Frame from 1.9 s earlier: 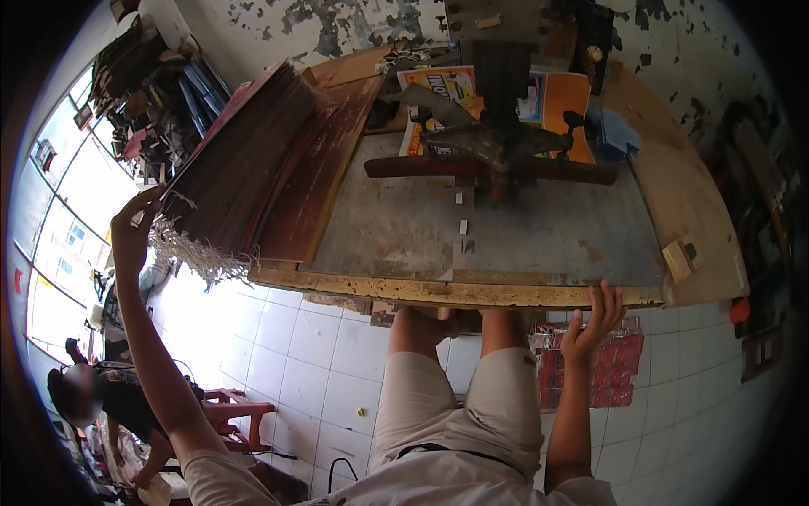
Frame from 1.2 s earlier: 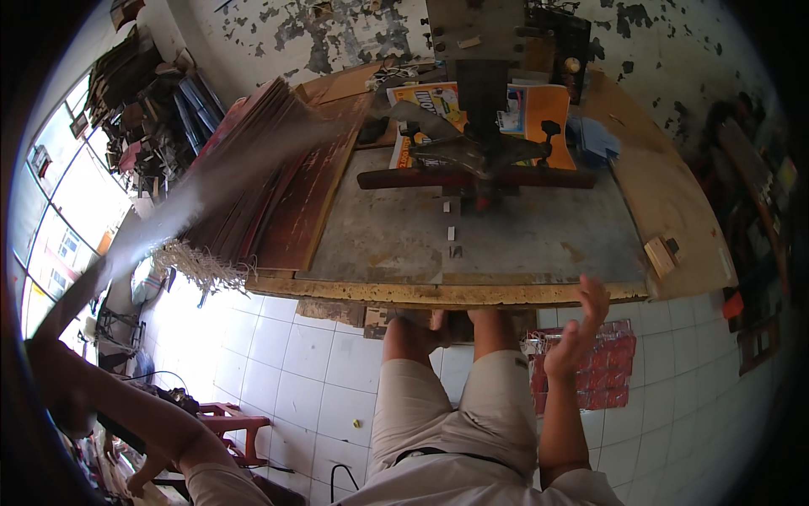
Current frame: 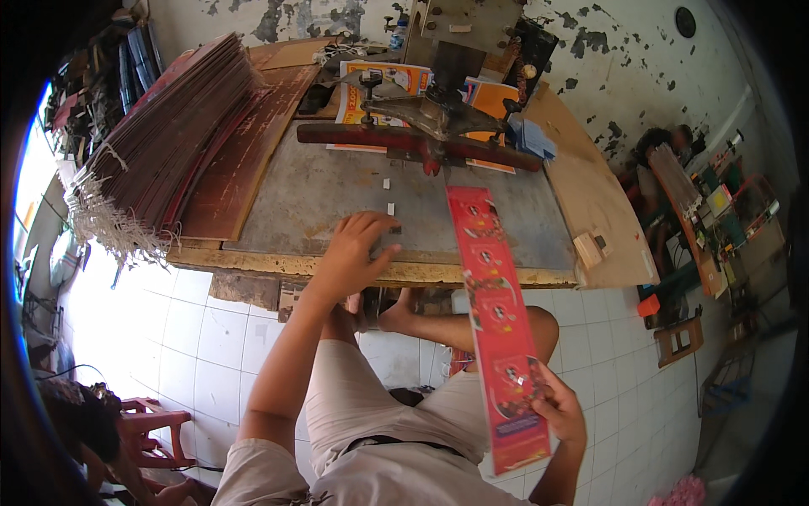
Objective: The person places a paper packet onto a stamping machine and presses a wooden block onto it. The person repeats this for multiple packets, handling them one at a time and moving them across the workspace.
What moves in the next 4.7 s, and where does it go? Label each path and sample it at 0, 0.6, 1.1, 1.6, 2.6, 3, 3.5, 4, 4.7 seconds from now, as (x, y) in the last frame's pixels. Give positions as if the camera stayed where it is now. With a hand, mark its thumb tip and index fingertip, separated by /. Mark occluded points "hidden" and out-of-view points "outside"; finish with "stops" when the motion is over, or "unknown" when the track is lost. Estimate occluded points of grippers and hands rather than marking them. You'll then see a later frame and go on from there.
long red printed packet strip: (498, 316) (432, 308) stops
wooden block with dark patch: (590, 249) (590, 249) (590, 249) (590, 249) (590, 249) (591, 249) (505, 240) (488, 243) (488, 243)
left hand: (392, 249)/(394, 224) (409, 274)/(409, 238) (403, 275)/(405, 239) (405, 274)/(406, 236) (407, 274)/(407, 236) (400, 280)/(403, 244) (394, 279)/(398, 245) unknown
right hand: (530, 401)/(537, 362) (471, 381)/(476, 343) (443, 270)/(446, 238) (442, 269)/(448, 238) (442, 268)/(449, 237) (583, 251)/(594, 234) (501, 277)/(507, 249) (546, 242)/(548, 239) (526, 220)/(525, 213)

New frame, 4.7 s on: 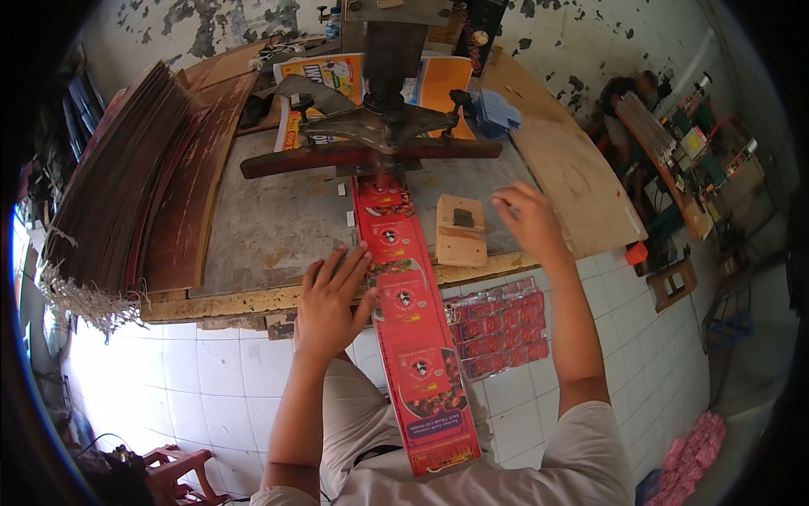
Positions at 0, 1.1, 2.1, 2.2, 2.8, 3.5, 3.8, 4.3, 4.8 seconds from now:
wooden block with dark patch: (461, 231) (462, 233) (461, 232) (461, 232) (460, 232) (429, 262) (391, 219) (383, 199) (381, 200)
right hand: (499, 203)/(497, 195) (457, 231)/(454, 206) (456, 232)/(459, 209) (455, 232)/(460, 209) (460, 275)/(467, 253) (450, 305)/(444, 282) (404, 256)/(399, 236) (391, 225)/(389, 206) (392, 226)/(392, 205)

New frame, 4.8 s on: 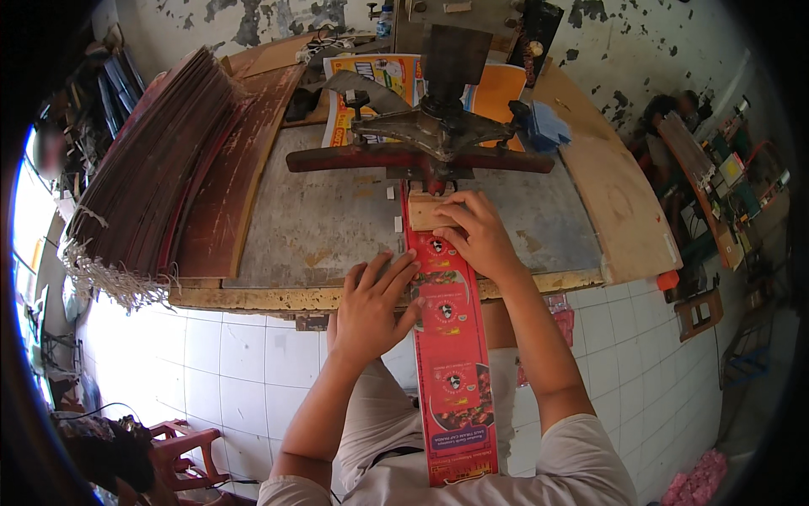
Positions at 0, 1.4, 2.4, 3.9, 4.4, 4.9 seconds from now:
long red printed packet strip: (449, 329) (445, 329) (445, 329) (444, 291) stops
wooden block with dark patch: (430, 207) (612, 233) stops
left hand: (416, 300)/(414, 265) (399, 314)/(391, 291) (393, 317)/(385, 293) (419, 305)/(414, 269) (414, 304)/(413, 264) (413, 301)/(413, 262)
right hand: (437, 234)/(440, 213) (604, 246)/(616, 238) (505, 301)/(511, 275) (471, 300)/(475, 270) (467, 282)/(470, 256) (465, 281)/(467, 253)

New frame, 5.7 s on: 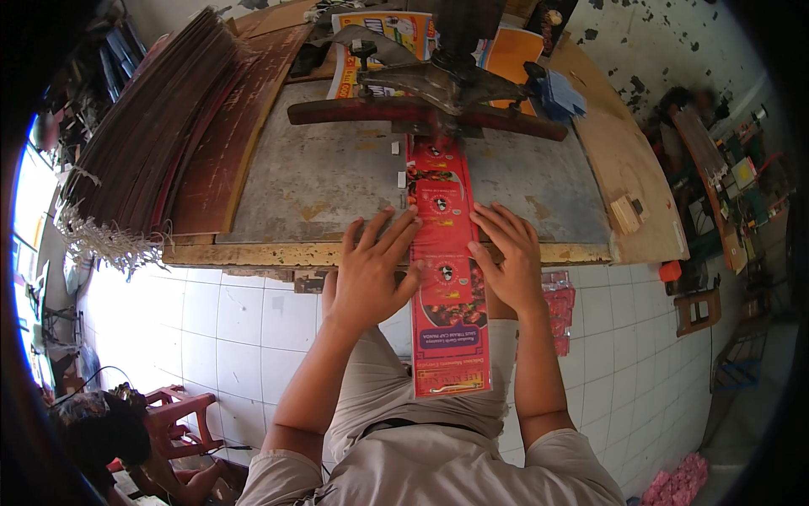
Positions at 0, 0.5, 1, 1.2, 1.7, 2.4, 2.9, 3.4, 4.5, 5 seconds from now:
wooden block with dark patch: (627, 213) (627, 213) (625, 210) (627, 210) (524, 203) stops
right hand: (469, 245)/(474, 216) (470, 245)/(475, 216) (619, 213)/(628, 196) (620, 215)/(628, 197) (509, 242)/(513, 216) (468, 256)/(470, 227) (471, 256)/(472, 225) (536, 224)/(547, 202) (567, 225)/(568, 221) (565, 174)/(565, 172)

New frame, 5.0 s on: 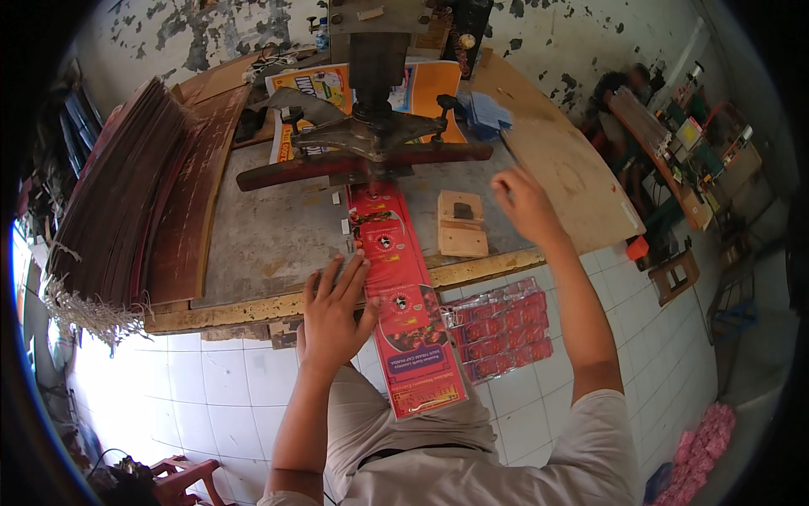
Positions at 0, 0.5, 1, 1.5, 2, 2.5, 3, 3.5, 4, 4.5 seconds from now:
wooden block with dark patch: (463, 224) (463, 224) (463, 224) (463, 224) (463, 224) (463, 223) (428, 267) (379, 209) (374, 206) (375, 204)
right hand: (499, 188)/(498, 186) (466, 198)/(457, 193) (464, 212)/(458, 199) (460, 219)/(455, 203) (458, 218)/(452, 200) (461, 255)/(462, 231) (447, 315)/(440, 280) (386, 240)/(381, 215) (385, 235)/(383, 213) (385, 233)/(384, 212)

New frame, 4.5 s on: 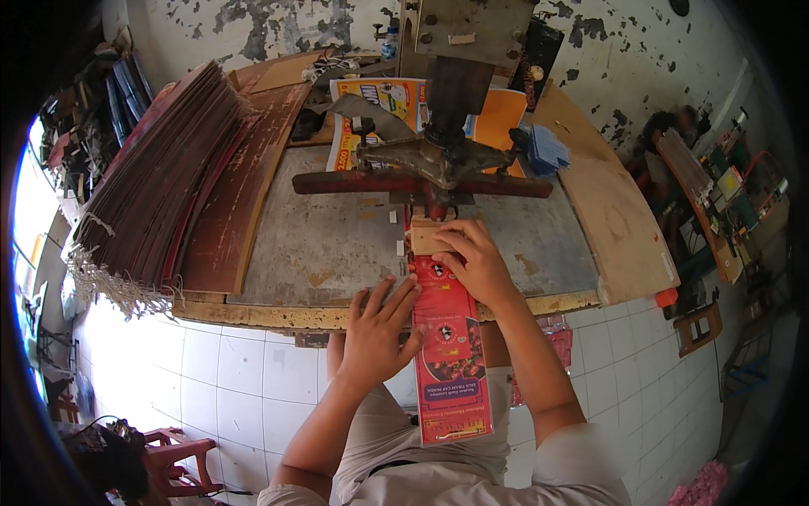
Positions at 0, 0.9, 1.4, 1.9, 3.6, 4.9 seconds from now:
long red printed packet strip: (444, 320) (442, 320) (442, 320) (442, 320) (444, 314) (438, 289)
wooden block with dark patch: (431, 229) (511, 270) (583, 247) stops
left hand: (420, 328)/(415, 288) (398, 342)/(395, 312) (397, 340)/(394, 314) (396, 340)/(394, 316) (410, 348)/(408, 317) (414, 302)/(408, 264)
right hand: (437, 259)/(438, 237) (519, 307)/(533, 287) (548, 280)/(557, 268) (504, 317)/(499, 294) (482, 370)/(485, 335) (460, 300)/(461, 272)

